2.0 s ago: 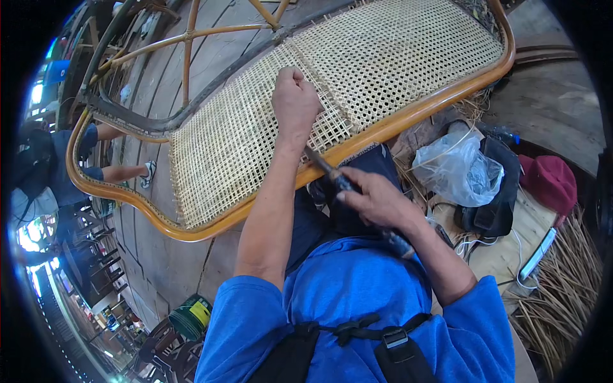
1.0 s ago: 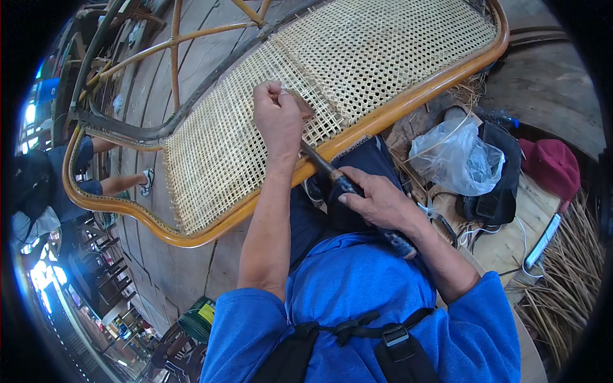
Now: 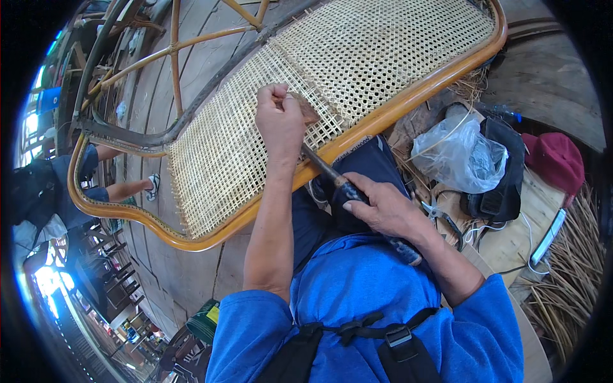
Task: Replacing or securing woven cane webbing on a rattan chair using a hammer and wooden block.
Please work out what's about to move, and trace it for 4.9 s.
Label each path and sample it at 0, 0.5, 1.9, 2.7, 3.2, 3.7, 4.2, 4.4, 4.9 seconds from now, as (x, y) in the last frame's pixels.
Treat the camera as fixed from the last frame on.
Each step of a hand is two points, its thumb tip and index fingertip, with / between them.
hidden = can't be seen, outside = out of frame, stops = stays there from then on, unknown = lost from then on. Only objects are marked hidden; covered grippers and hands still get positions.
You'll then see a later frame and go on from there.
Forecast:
hammer with black taped handle: (346, 188) (350, 175) (334, 187) (331, 174) (327, 165) (317, 144) (312, 148) (314, 148) (314, 143)
small brown wooden block: (306, 111) (312, 113) hidden hidden (279, 91) (287, 89) (274, 81) (277, 79) (280, 83)
left hand: (285, 95)/(285, 90) (290, 93)/(288, 88) (281, 90)/(279, 88) (276, 79)/(276, 79) (259, 73)/(257, 72) (270, 68)/(270, 67) (256, 63)/(253, 60) (262, 62)/(260, 60) (264, 68)/(263, 66)
right hand: (351, 205)/(344, 180) (353, 191)/(347, 179) (336, 201)/(326, 177) (333, 191)/(329, 167) (326, 179)/(324, 162) (309, 152)/(307, 144) (309, 158)/(315, 154) (310, 160)/(310, 148) (311, 153)/(314, 148)

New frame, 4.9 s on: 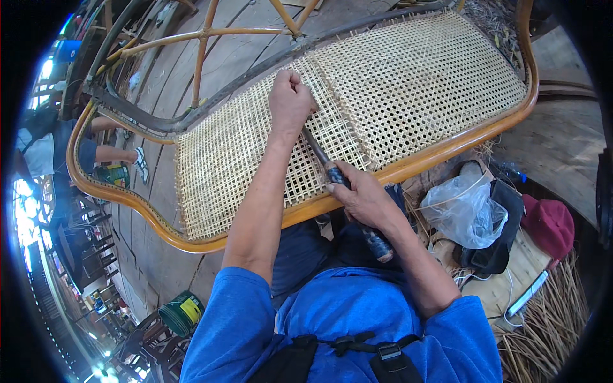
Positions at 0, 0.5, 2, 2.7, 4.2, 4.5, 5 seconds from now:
hammer with black taped handle: (336, 176) (329, 172) (319, 171) (310, 158) (314, 167) (315, 170) (346, 236)
small brown wooden block: (313, 105) (316, 106) (302, 97) (304, 96) (302, 87) (301, 90) (304, 125)
left hand: (301, 85)/(300, 83) (305, 80)/(303, 79) (290, 77)/(289, 74) (291, 75)/(291, 74) (291, 70)/(289, 66) (288, 68)/(284, 62) (289, 106)/(286, 98)
right hand: (332, 187)/(334, 181) (325, 180)/(324, 176) (313, 181)/(318, 172) (305, 166)/(312, 165) (311, 176)/(316, 170) (310, 177)/(319, 172) (344, 255)/(340, 226)

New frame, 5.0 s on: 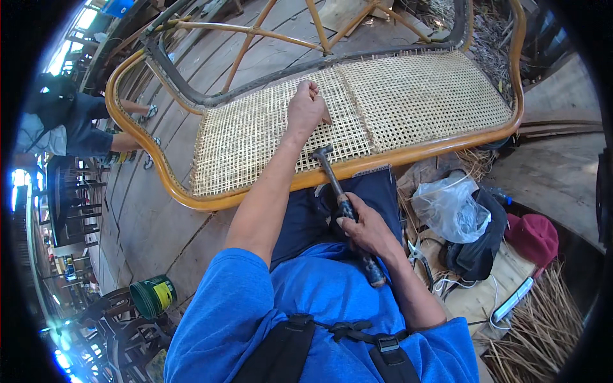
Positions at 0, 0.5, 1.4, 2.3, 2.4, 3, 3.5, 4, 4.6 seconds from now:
hammer with black taped handle: (346, 208) (335, 196) (345, 196) (351, 203) (352, 203) (354, 212) (351, 217) (355, 214) (350, 217)
small brown wooden block: (326, 115) (331, 124) (339, 127) (345, 131) (348, 134) (344, 141) (346, 140) (344, 143) (333, 136)
left hand: (317, 96)/(316, 90) (324, 99)/(326, 94) (332, 101)/(331, 97) (338, 106)/(337, 100) (341, 110)/(340, 104) (337, 113)/(337, 108) (339, 113)/(339, 106) (339, 115)/(339, 109) (325, 108)/(325, 105)
right hand: (342, 222)/(342, 200) (333, 206)/(331, 186) (342, 206)/(342, 186) (350, 213)/(350, 188) (350, 213)/(350, 188) (352, 222)/(349, 195) (350, 230)/(349, 200) (354, 225)/(354, 202) (348, 230)/(347, 202)

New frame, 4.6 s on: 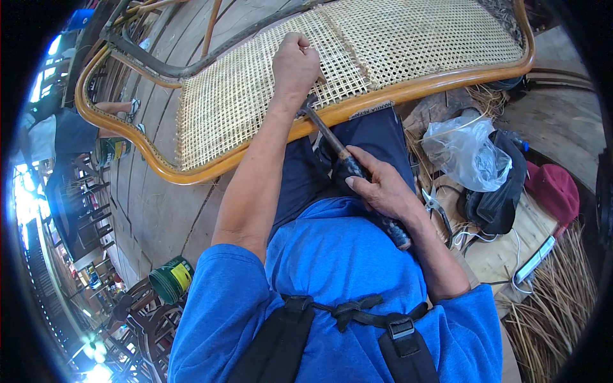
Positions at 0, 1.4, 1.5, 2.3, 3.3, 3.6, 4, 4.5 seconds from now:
hammer with black taped handle: (351, 167) (390, 138) (389, 137) (374, 166) (342, 158) (338, 155) (327, 150) (337, 135)
small brown wooden block: (321, 78) hidden hidden (306, 74) (309, 65) (309, 65) (313, 70) (317, 70)
left hand: (306, 48)/(305, 45) (309, 48)/(308, 44) (309, 49)/(309, 45) (293, 51)/(293, 49) (301, 44)/(299, 40) (299, 43)/(298, 39) (302, 46)/(301, 43) (307, 47)/(305, 45)
right hand: (350, 181)/(346, 149) (384, 155)/(385, 125) (384, 151)/(386, 121) (371, 178)/(372, 149) (340, 173)/(333, 150) (337, 167)/(331, 151) (327, 164)/(319, 146) (331, 152)/(324, 131)

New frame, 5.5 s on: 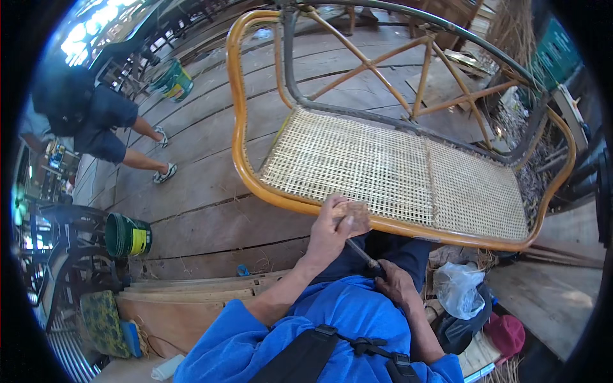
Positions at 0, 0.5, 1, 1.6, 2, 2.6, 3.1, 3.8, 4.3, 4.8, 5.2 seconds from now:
hammer with black taped handle: (373, 264) (444, 262) (408, 323) hidden hidden hidden hidden hidden hidden hidden hidden
small brown wooden block: (352, 216) (318, 198) (267, 123) (220, 48) (207, 40) (193, 70) (184, 123) (253, 212) (328, 228) (258, 221) (186, 217)
rattan chair with woven cane panel: (425, 158) (425, 158) (425, 158) (416, 143) (419, 143) (412, 140) (418, 113) (378, 47) (352, 38) (344, 52) (324, 50)
left hand: (348, 220)/(341, 200) (306, 200)/(308, 193) (253, 118)/(248, 108) (217, 41)/(207, 40) (203, 39)/(193, 42) (189, 68)/(189, 70) (181, 125)/(175, 128) (247, 214)/(248, 213) (320, 229)/(325, 230) (250, 230)/(250, 220) (176, 216)/(180, 205)
right hand: (374, 281)/(377, 264) (428, 268)/(426, 268) (400, 331)/(403, 333) (473, 241)/(466, 239) (474, 232)/(471, 230) (472, 239)/(466, 237) (507, 211)/(503, 207) (511, 48)/(511, 49) (487, 1)/outside (483, 24)/(478, 19) (452, 35)/(455, 34)

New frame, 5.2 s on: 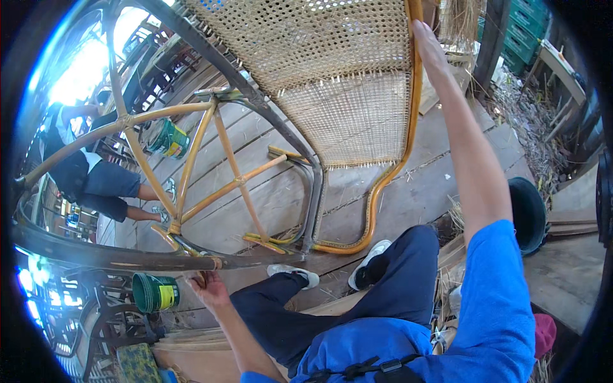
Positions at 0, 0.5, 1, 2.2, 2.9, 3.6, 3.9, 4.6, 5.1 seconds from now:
small brown wooden block: (198, 279) (231, 250) (225, 257) (192, 170) (190, 161) (196, 138) (200, 132) (193, 189) (277, 292)
rattan chair with woven cane panel: (292, 88) (290, 88) (315, 81) (294, 112) (290, 121) (293, 124) (291, 125) (301, 145) (291, 152)
left hand: (189, 280)/(191, 268) (227, 258)/(231, 253) (218, 269)/(224, 254) (192, 182)/(203, 175) (188, 168)/(199, 166) (194, 145)/(203, 149) (198, 135)/(202, 140) (183, 207)/(180, 194) (269, 299)/(274, 291)
right hand: (416, 30)/(421, 27) (364, 230)/(372, 228) (348, 263)/(349, 260) (346, 297)/(342, 289) (352, 297)/(348, 290) (347, 295)/(344, 289) (345, 290)/(342, 284) (317, 265)/(325, 256) (352, 268)/(356, 246)

